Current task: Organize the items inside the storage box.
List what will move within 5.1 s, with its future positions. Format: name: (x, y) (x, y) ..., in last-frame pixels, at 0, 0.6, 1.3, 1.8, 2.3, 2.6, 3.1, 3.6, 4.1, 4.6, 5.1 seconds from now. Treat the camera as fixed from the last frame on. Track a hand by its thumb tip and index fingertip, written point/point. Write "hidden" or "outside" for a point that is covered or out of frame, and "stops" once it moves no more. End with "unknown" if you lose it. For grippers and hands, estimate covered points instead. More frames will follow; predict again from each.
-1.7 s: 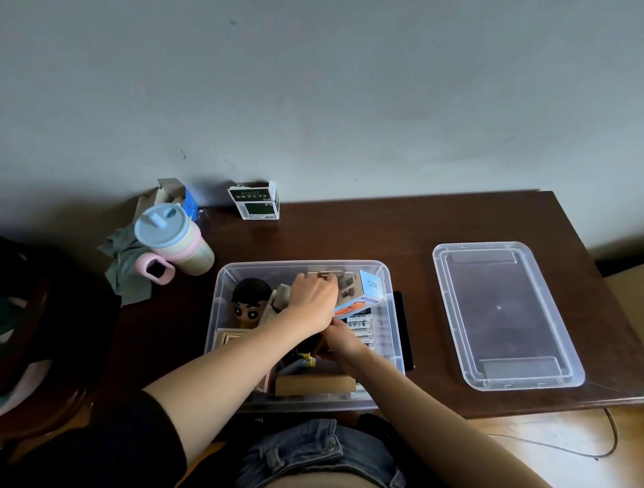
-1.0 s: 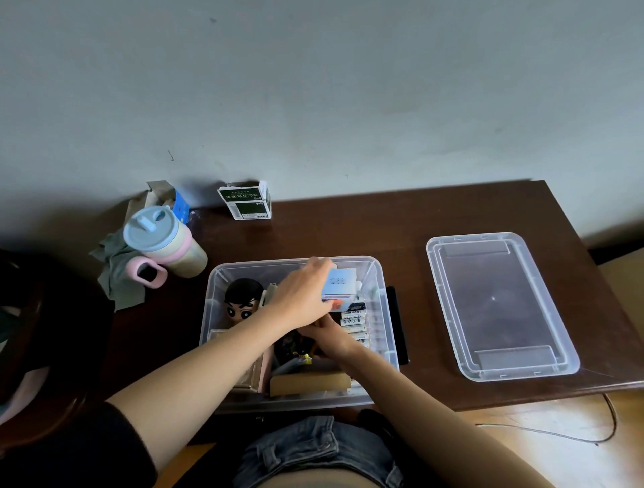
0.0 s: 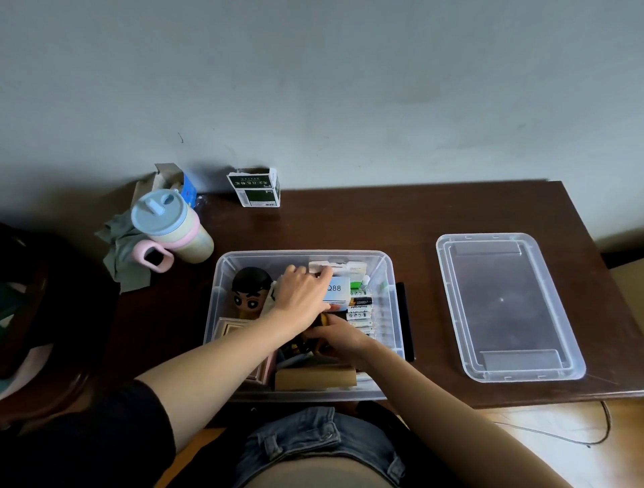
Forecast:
light blue Q88 carton: (336, 292) (324, 288) stops
yellow tape measure: hidden (327, 322) (306, 327) (324, 346) (324, 346) (321, 331) (330, 327) (335, 318) stops
coiled black cable: hidden (302, 328) (295, 317) (291, 321) (287, 318) (288, 303) (266, 275) (256, 266) (257, 261) (250, 258) (252, 264)
small blue cartoon-printed box: hidden hidden (286, 310) (278, 309) (269, 308) (262, 300) (253, 293) (241, 290) (244, 284) (234, 279) (236, 285)
white handheld mini fan: (278, 290) (278, 290) (278, 290) (278, 290) (278, 290) (278, 290) (278, 290) (278, 290) (226, 309) (288, 328) (296, 338)
left hand: (332, 298)/(325, 266) (321, 301)/(313, 288) (284, 326)/(303, 295) (283, 324)/(293, 310) (277, 323)/(286, 303) (270, 315)/(278, 295) (252, 294)/(251, 275) (238, 279)/(237, 268) (239, 268)/(237, 262) (224, 260)/(225, 257) (225, 263)/(226, 260)
right hand: (304, 335)/(303, 328) (315, 337)/(312, 323) (308, 342)/(302, 310) (318, 281)/(304, 305) (313, 324)/(313, 319) (321, 334)/(316, 323) (344, 311)/(344, 311) (265, 318)/(264, 312) (244, 317)/(250, 306) (300, 317)/(309, 313) (309, 324)/(308, 322)

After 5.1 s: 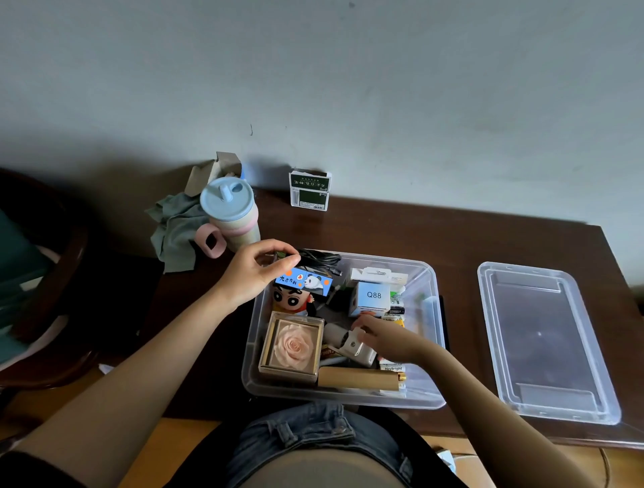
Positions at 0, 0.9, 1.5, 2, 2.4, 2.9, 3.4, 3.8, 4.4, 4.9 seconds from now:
coiled black cable: (319, 263) (316, 274) (333, 290) (336, 295) (339, 302) stops
small blue cartoon-printed box: (304, 281) (301, 296) (312, 290) (313, 288) (325, 284) (324, 284) (325, 282) (325, 283) stops
white handheld mini fan: (349, 343) (357, 342) (376, 324) (374, 325) (367, 323) (383, 301) (372, 321) (363, 322) stops
left hand: (295, 258)/(299, 255) (298, 274)/(299, 272) (320, 310)/(319, 291) (323, 306)/(320, 295) (330, 299)/(326, 294) (329, 297)/(327, 293) (334, 305)/(326, 300) (335, 300)/(327, 298) (334, 301)/(325, 300) (333, 300)/(341, 269)
right hand: (358, 331)/(352, 328) (354, 338)/(363, 340) (363, 328)/(379, 328) (365, 332)/(380, 318) (377, 341)/(359, 330) (384, 288)/(359, 293) (363, 336)/(364, 315) (366, 327)/(357, 303) (370, 345)/(361, 320) (374, 324)/(381, 305)

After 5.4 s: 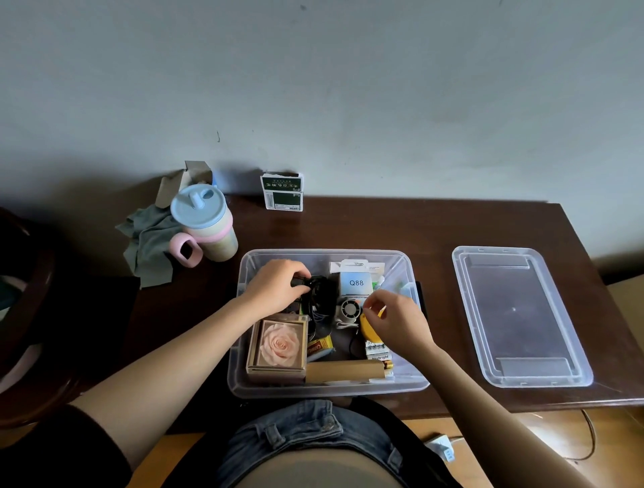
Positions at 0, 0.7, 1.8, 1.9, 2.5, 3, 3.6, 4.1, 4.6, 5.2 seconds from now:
coiled black cable: (320, 298) (320, 298) (320, 298) (320, 298) (320, 298) (320, 298) hidden hidden hidden (359, 259)
pink rose display box: (279, 347) (279, 347) (264, 258) (264, 258) (279, 310) (274, 338) (254, 278) (248, 278) (242, 277) (269, 304)
blue wet wipes packet: hidden hidden (267, 349) (267, 349) (267, 349) (267, 349) (267, 349) (257, 359) (259, 352) (327, 295)
left hand: (308, 287)/(310, 274) (278, 291)/(280, 285) (253, 240)/(260, 239) (246, 238)/(258, 237) (287, 315)/(299, 267) (286, 343)/(303, 297) (232, 259)/(255, 261) (224, 260)/(246, 255) (214, 258)/(239, 251) (254, 280)/(269, 259)
right hand: (365, 306)/(364, 310) (354, 290)/(347, 296) (356, 298)/(353, 311) (348, 311)/(348, 324) (385, 317)/(382, 309) (351, 379)/(331, 354) (297, 349)/(260, 326) (293, 360)/(261, 325) (288, 349)/(267, 336) (357, 283)/(362, 282)

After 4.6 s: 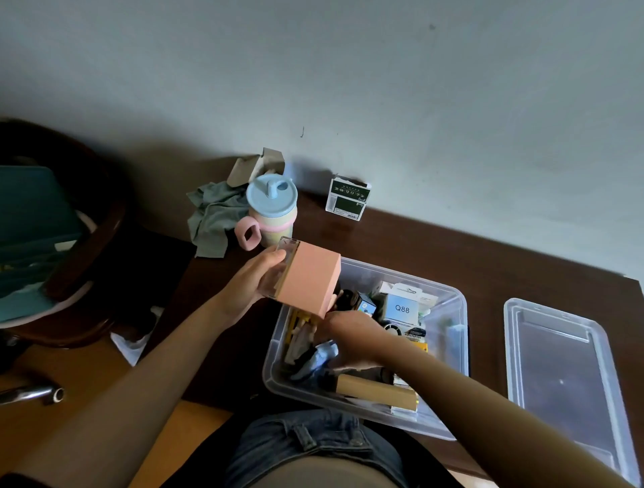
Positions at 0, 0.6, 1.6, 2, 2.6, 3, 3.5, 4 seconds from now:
pink rose display box: (302, 277) (324, 311) (338, 346) (323, 337) (293, 298) (283, 311) (301, 340) (316, 339)
blue wet wipes packet: (315, 359) (388, 319) (387, 323) (361, 281) (364, 306) stops
white power bank with loop strap: (299, 343) (299, 343) (299, 343) (299, 343) (299, 343) (304, 361) (334, 366) (350, 334)
left hand: (283, 251)/(305, 251) (318, 284)/(332, 266) (350, 347)/(370, 309) (328, 324)/(342, 291) (274, 271)/(297, 262) (265, 288)/(284, 271) (307, 328)/(326, 283) (324, 346)/(359, 309)
right hand: (323, 357)/(305, 338) (407, 310)/(411, 310) (403, 293)/(401, 290) (377, 267)/(381, 252) (318, 361)/(295, 349) (305, 342)/(296, 334) (350, 370)/(320, 360) (357, 353)/(346, 324)

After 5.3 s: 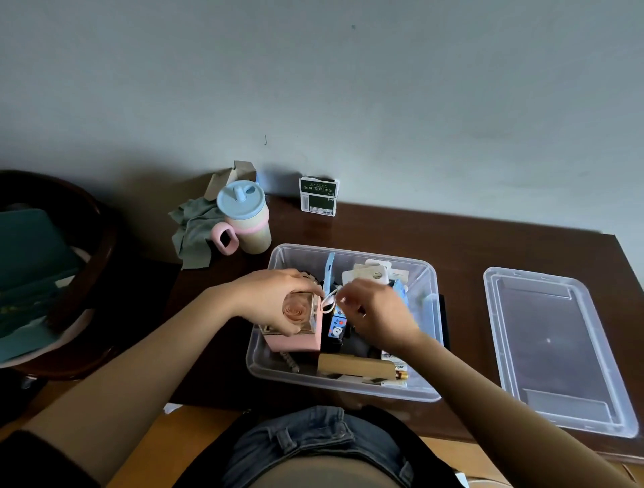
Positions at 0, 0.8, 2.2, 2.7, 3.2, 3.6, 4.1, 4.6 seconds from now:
pink rose display box: (295, 321) (266, 286) (297, 349) (291, 350) (296, 354) stops
blue wet wipes packet: (399, 292) (399, 292) (399, 292) (399, 292) (399, 292) (399, 292) (402, 313) (333, 303)
left hand: (297, 330)/(326, 291) (258, 285)/(259, 241) (300, 366)/(322, 333) (300, 357)/(316, 331) (299, 353)/(327, 326) (365, 307)/(362, 317) (386, 297)/(378, 309) (315, 273)/(315, 281)
right hand: (340, 302)/(339, 300) (282, 362)/(291, 365) (347, 339)/(346, 345) (339, 349)/(326, 347) (346, 346)/(335, 348) (390, 322)/(387, 335) (419, 319)/(431, 321) (405, 335)/(396, 329)

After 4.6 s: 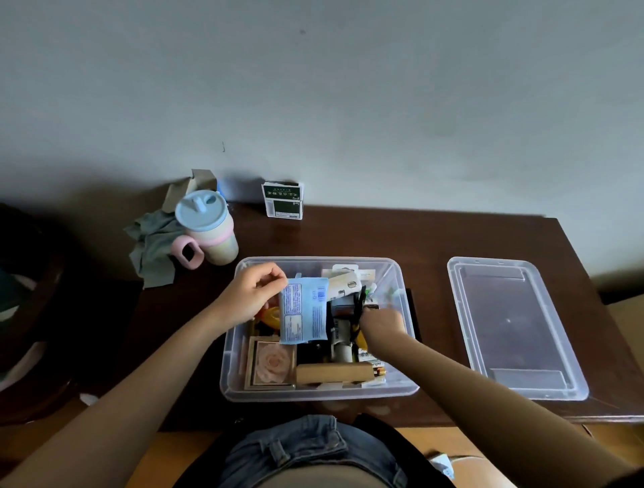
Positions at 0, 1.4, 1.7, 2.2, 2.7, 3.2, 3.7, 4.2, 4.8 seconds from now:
yellow tape measure: (361, 339) (314, 346) (314, 346) (314, 346) (314, 346) (314, 346) (314, 346) hidden hidden
coiled black cable: (358, 310) (357, 337) (307, 335) (309, 334) (309, 334) (309, 334) (309, 334) hidden hidden
blue wet wipes packet: (304, 310) (286, 304) (285, 302) (284, 309) (287, 317) (297, 323) (281, 341) (278, 326) (278, 326)
white power bank with loop strap: (343, 285) (343, 285) (343, 285) (343, 285) (343, 285) (343, 285) (336, 290) (372, 297) (374, 315)
left hand: (285, 281)/(285, 289) (277, 264)/(281, 270) (277, 262)/(281, 271) (276, 268)/(280, 277) (278, 275)/(282, 284) (281, 283)/(284, 291) (285, 299)/(284, 309) (341, 338)/(337, 332) (337, 329)/(347, 332)
right hand: (379, 332)/(370, 327) (347, 328)/(361, 338) (332, 316)/(329, 325) (381, 326)/(375, 326) (382, 340)/(369, 342) (357, 310)/(364, 313) (335, 295)/(340, 276) (362, 297)/(382, 300) (366, 316)/(386, 322)

